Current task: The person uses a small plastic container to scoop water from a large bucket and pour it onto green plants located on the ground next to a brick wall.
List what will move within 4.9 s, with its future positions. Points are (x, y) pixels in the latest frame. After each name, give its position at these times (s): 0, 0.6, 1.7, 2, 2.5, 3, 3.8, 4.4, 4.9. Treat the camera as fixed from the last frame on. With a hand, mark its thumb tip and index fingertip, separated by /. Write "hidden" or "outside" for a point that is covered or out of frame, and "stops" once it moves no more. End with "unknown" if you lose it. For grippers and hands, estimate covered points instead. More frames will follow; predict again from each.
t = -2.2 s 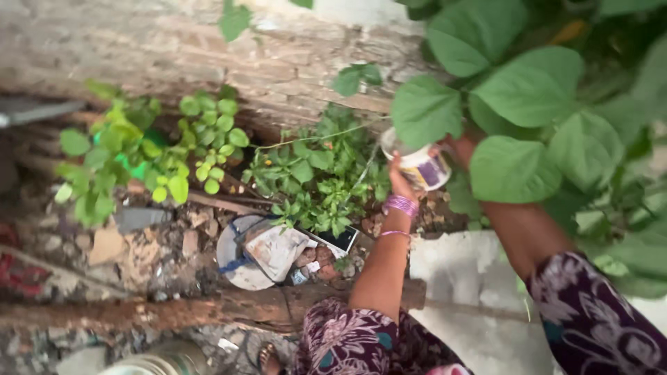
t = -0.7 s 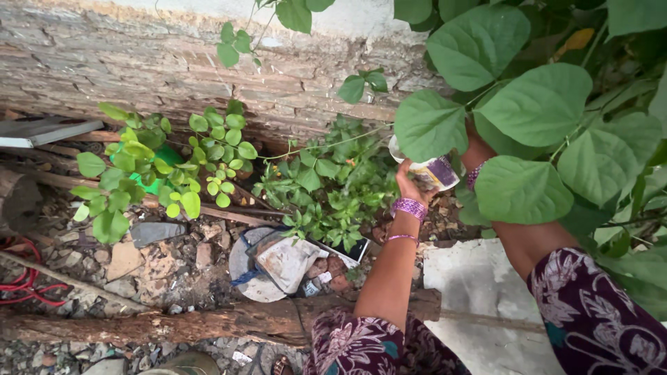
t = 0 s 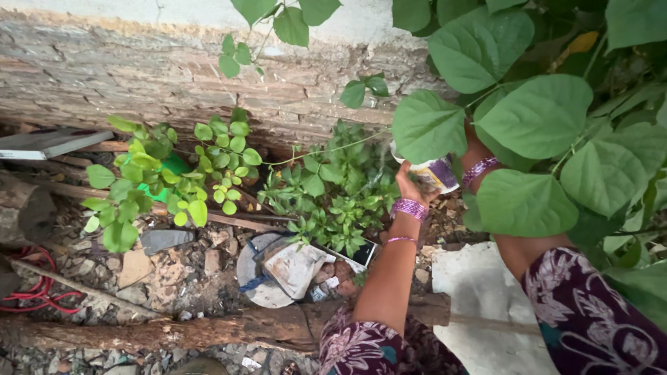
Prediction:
small white plastic paint tub with purple and yellow label: (431, 171) (431, 172) (437, 168) (437, 165) (441, 164) (443, 158) (439, 153) hidden hidden
left hand: (406, 160)/(419, 169) (400, 162)/(414, 160) (411, 156)/(429, 156) (412, 156)/(433, 159) (414, 154)/(431, 155) (411, 151)/(440, 165) (420, 150)/(440, 164) (431, 140)/(460, 139) (412, 156)/(433, 162)
right hand: (447, 132)/(451, 113) (432, 126)/(433, 108) (429, 98)/(421, 93) (428, 96)/(419, 92) (439, 90)/(429, 89) (432, 90)/(422, 88) (430, 96)/(423, 91) (428, 104)/(425, 95) (421, 106)/(419, 95)

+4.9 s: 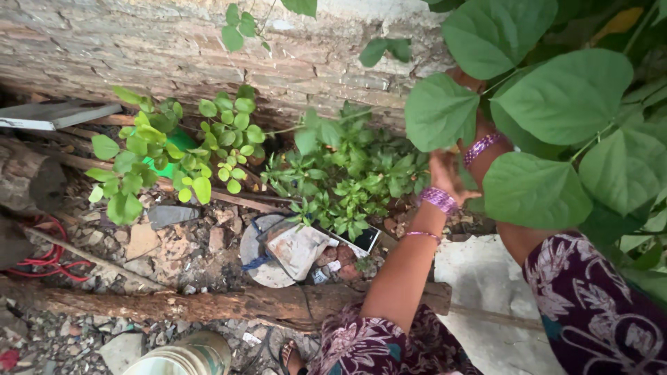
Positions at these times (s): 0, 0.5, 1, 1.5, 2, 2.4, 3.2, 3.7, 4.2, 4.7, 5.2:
small white plastic paint tub with purple and yellow label: hidden (412, 156) (362, 193) (304, 258) (241, 302) (195, 366) outside outside outside outside outside
left hand: (427, 144)/(449, 151) (398, 166)/(414, 174) (353, 207)/(364, 204) (303, 271)/(296, 258) (243, 328)/(231, 310) outside/(184, 369) outside outside outside outside outside
right hand: (441, 91)/(440, 79) (403, 123)/(407, 110) (364, 180)/(368, 173) (313, 250)/(320, 241) (262, 307)/(267, 293) (214, 359)/(217, 344) outside/(187, 369) outside outside (226, 372)/(226, 363) outside

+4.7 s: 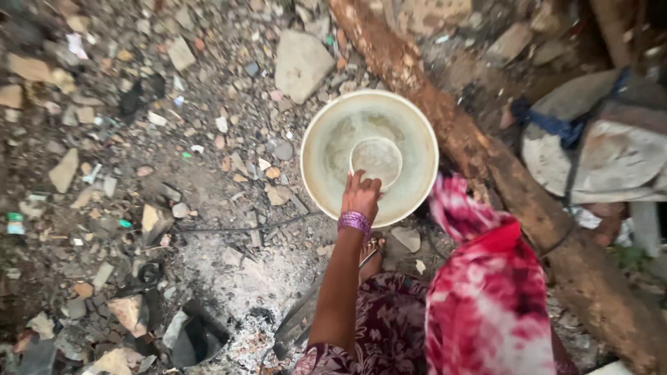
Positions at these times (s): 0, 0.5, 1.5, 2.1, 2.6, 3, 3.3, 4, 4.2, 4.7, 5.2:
small white plastic paint tub with purple and yellow label: (375, 164) (390, 153) (411, 186) (465, 133) (562, 157) (588, 211) (620, 236) outside outside outside outside
left hand: (379, 192)/(376, 187) (395, 190)/(395, 181) (410, 236)/(407, 226) outside outside (481, 334)/(515, 278) (548, 296)/(589, 283) outside outside outside outside
right hand: (465, 214)/(460, 197) (528, 248)/(514, 218) (473, 242)/(433, 202) (514, 152)/(504, 139) (620, 188)/(598, 167) (637, 262)/(624, 251) (661, 286)/(637, 277) outside outside outside outside

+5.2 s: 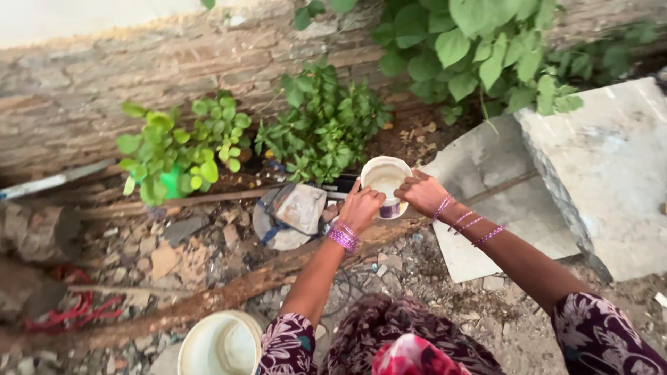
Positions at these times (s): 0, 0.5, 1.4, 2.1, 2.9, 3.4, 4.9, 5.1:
small white plastic paint tub with purple and yellow label: (387, 186) (434, 169) (469, 155) (496, 57) outside outside outside outside
left hand: (373, 207)/(379, 204) (414, 189)/(422, 184) (444, 172)/(457, 165) (469, 67)/(490, 51) outside outside outside outside
right hand: (406, 199)/(403, 198) (453, 184)/(447, 182) (491, 167)/(484, 164) (523, 69)/(511, 50) outside outside outside outside

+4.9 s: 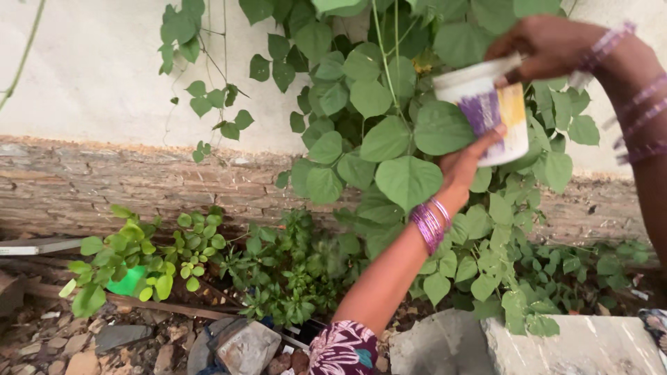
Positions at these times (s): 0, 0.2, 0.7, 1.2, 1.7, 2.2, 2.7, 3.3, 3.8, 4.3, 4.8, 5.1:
small white plastic paint tub with purple and yellow label: (484, 112) (500, 141) (479, 89) (504, 153) (479, 115) (495, 146) (536, 198) (576, 188) (577, 165) (577, 137) (569, 120) (570, 119)
left hand: (501, 134)/(482, 133) (516, 160)/(487, 145) (491, 109)/(484, 111) (507, 171)/(495, 162) (475, 131)/(458, 121) (500, 168)/(479, 151) (549, 222)/(511, 193) (589, 207)/(544, 188) (592, 175)/(550, 166) (588, 148)/(551, 149) (578, 129)/(548, 127) (581, 125)/(557, 131)
right hand: (497, 87)/(490, 64) (510, 112)/(505, 93) (477, 46)/(459, 24) (496, 119)/(490, 100) (475, 73)/(466, 66) (506, 111)/(501, 95) (559, 170)/(554, 148) (568, 186)/(620, 104) (552, 159)/(590, 93) (545, 138)/(583, 74) (541, 118)/(576, 61) (542, 116)/(574, 61)

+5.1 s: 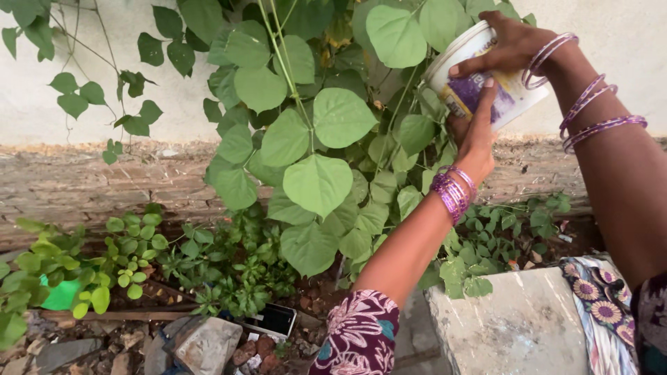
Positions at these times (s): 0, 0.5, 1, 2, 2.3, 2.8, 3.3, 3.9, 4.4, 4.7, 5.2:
small white plastic paint tub with purple and yellow label: (486, 79) (496, 81) (524, 91) (586, 110) (589, 112) (574, 111) (523, 83) (443, 72) (477, 99) (481, 119) (437, 117)
left hand: (493, 85)/(476, 92) (503, 87)/(486, 95) (529, 97)/(519, 105) (594, 122)/(582, 129) (594, 126)/(581, 134) (579, 125)/(574, 132) (528, 96)/(524, 102) (442, 77)/(449, 88) (474, 104)/(489, 118) (482, 124)/(497, 130) (433, 130)/(440, 136)
right hand: (458, 79)/(487, 14) (469, 79)/(495, 16) (494, 87)/(516, 27) (555, 95)/(584, 48) (561, 96)/(588, 55) (547, 95)/(569, 58) (489, 69)/(508, 48) (403, 59)/(418, 37) (444, 90)/(455, 54) (451, 115)/(461, 80) (399, 115)/(405, 70)

